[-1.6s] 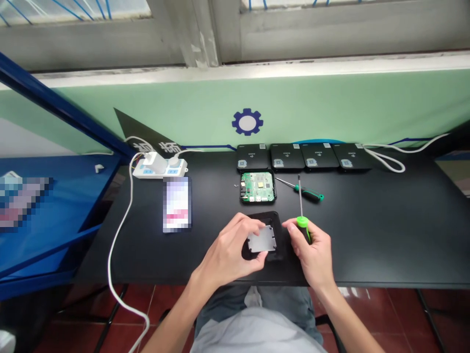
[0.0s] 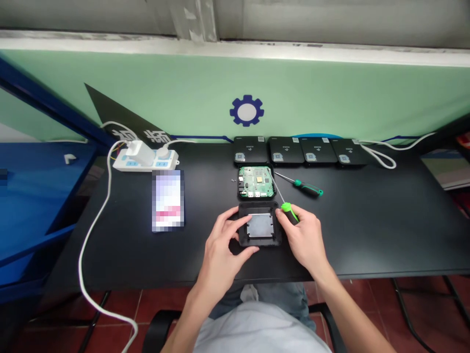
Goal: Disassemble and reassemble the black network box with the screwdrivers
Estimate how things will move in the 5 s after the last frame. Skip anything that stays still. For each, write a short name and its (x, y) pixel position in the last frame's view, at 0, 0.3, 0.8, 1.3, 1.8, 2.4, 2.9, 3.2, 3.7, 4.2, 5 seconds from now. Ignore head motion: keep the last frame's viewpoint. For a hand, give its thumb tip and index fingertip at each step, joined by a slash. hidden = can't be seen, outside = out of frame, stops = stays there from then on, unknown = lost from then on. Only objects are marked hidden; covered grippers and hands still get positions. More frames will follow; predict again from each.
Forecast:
lime-green and black screwdriver: (287, 209) (286, 213) (286, 214) (285, 213) (282, 210) (311, 205) (306, 203) stops
left hand: (250, 247)/(252, 219) (248, 243)/(253, 221) (250, 241)/(255, 234) (252, 242)/(247, 211) (249, 238)/(245, 220) (242, 233)/(241, 219) (237, 233)/(240, 220) (236, 232)/(240, 221) (231, 218)/(233, 207) (231, 184)/(235, 178) (245, 216)/(247, 203)
right hand: (276, 209)/(284, 225) (277, 213)/(281, 225) (278, 212)/(278, 222) (277, 212)/(279, 221) (276, 210)/(276, 215) (312, 211)/(313, 206) (309, 208)/(307, 202) (307, 207)/(306, 200) (306, 208)/(308, 200) (310, 209)/(314, 202) (313, 209)/(312, 204)

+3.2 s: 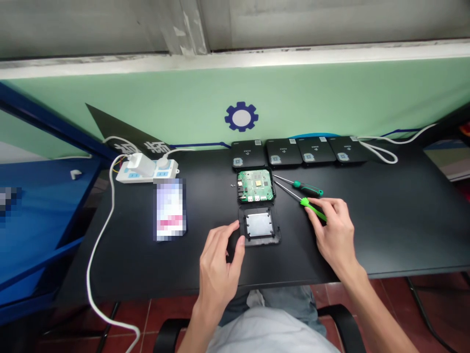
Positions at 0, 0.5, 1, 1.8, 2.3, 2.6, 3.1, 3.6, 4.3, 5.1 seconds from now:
black box cover with metal plate and label: (260, 226) (260, 226) (260, 226) (260, 226) (259, 224) (261, 224) (260, 233) (266, 275) (276, 282) (273, 264)
left hand: (238, 237)/(241, 226) (232, 224)/(233, 212) (231, 189)/(235, 182) (246, 220)/(247, 208) (254, 234)/(256, 210) (258, 234)/(265, 210) (257, 245)/(246, 236) (266, 293)/(235, 294) (243, 255)/(248, 243) (245, 226)/(252, 234)
right hand: (308, 208)/(307, 201) (307, 209)/(309, 201) (312, 209)/(315, 202) (314, 210)/(313, 205) (285, 228)/(278, 223) (286, 228)/(277, 223) (291, 224)/(286, 214) (294, 254)/(264, 252) (298, 251)/(251, 256) (299, 246)/(254, 250)

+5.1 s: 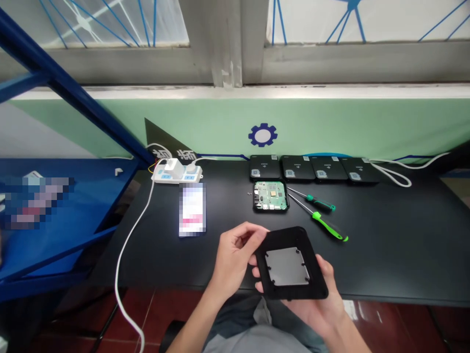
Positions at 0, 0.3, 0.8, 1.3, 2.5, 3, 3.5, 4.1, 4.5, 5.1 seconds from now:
black box cover with metal plate and label: (288, 266) (305, 250) (312, 245) (311, 238) (298, 252) (306, 244) (304, 242) (312, 230) (300, 232) (303, 248)
black network box body with green circuit board: (269, 196) (269, 196) (270, 196) (271, 207) (274, 205) (273, 205) (273, 212) (274, 205) stops
left hand: (264, 228)/(268, 237) (253, 217)/(260, 210) (256, 214)/(262, 211) (255, 225)/(260, 225) (258, 219)/(262, 220) (257, 225)/(261, 223) (255, 233)/(258, 227) (254, 229)/(250, 216) (282, 241)/(279, 217) (304, 265)/(297, 214)
right hand: (313, 251)/(270, 252) (332, 238)/(282, 236) (340, 235)/(290, 231) (326, 226)/(289, 224) (317, 233)/(271, 245) (326, 229)/(281, 237) (332, 231)/(284, 234) (345, 238)/(301, 213) (330, 225)/(280, 224) unknown

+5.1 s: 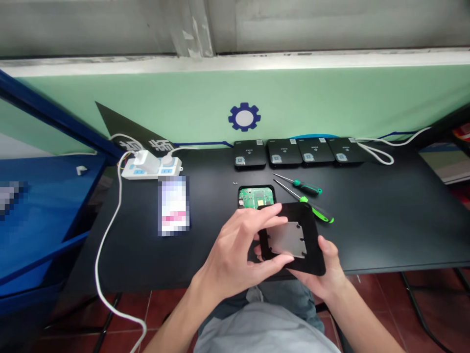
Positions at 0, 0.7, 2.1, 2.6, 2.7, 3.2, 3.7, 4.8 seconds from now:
black box cover with metal plate and label: (287, 239) (277, 212) (262, 201) (298, 186) (296, 188) (290, 188) (257, 203) (257, 204)
black network box body with green circuit board: (256, 200) (249, 206) (244, 205) (254, 206) (255, 206) (255, 206) (247, 208) (245, 210)
left hand: (289, 254)/(279, 206) (248, 229)/(244, 179) (250, 229)/(241, 182) (248, 228)/(242, 181) (248, 228)/(242, 183) (249, 228)/(243, 183) stops

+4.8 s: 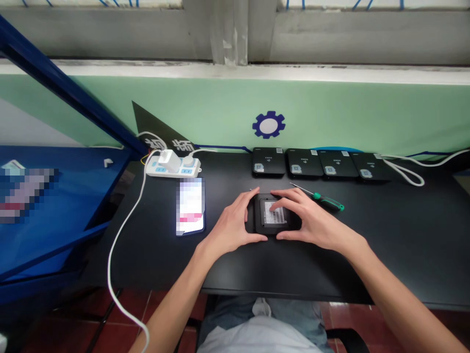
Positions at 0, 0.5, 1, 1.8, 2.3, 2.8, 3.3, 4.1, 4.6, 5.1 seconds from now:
black box cover with metal plate and label: (274, 213) (274, 214) (268, 219) (268, 220) (269, 218) (270, 220) (271, 220) (267, 211) (268, 240) (267, 228)
black network box body with green circuit board: (262, 218) (262, 218) (266, 228) (266, 229) (268, 229) (270, 230) (271, 230) (267, 223) (268, 249) (267, 238)
left hand: (266, 239)/(261, 189) (266, 240)/(261, 189) (258, 201)/(257, 191) (257, 202)/(260, 204) (257, 202)/(258, 203) (257, 204)/(257, 207) (257, 203)/(257, 209) (253, 199)/(251, 199) (271, 215)/(270, 215) (262, 206)/(260, 204)
right hand: (276, 236)/(272, 214) (281, 236)/(271, 214) (280, 235)/(264, 220) (275, 235)/(262, 220) (283, 204)/(276, 187) (285, 198)/(278, 199) (285, 198)/(279, 202) (285, 199)/(283, 213) (274, 213)/(277, 225) (277, 207)/(281, 222)

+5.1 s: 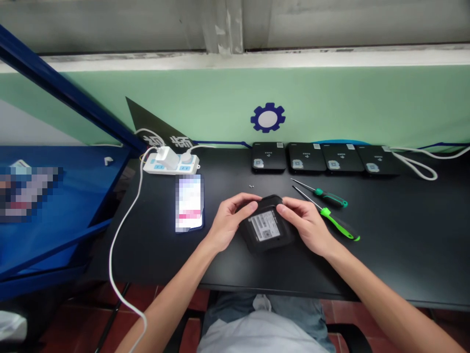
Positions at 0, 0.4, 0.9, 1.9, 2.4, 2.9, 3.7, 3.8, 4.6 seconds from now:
black box cover with metal plate and label: (265, 226) (265, 231) (264, 225) (264, 224) (261, 223) (270, 219) stops
black network box body with green circuit board: (265, 236) (265, 241) (264, 237) (264, 234) (262, 236) (271, 234) (275, 235) (274, 233) (272, 232)
left hand: (260, 203)/(258, 201) (266, 210)/(266, 205) (262, 204)/(262, 202) (260, 202)/(261, 201) (258, 198)/(258, 198) (269, 250)/(254, 199) (274, 243)/(259, 211) (273, 241)/(259, 210) (267, 239)/(253, 210)
right hand: (275, 205)/(280, 220) (270, 208)/(281, 224) (271, 211)/(269, 219) (270, 210)/(269, 220) (268, 225)/(262, 214) (280, 223)/(274, 215) (275, 205)/(269, 197) (274, 205)/(267, 198) (251, 193)/(253, 183)

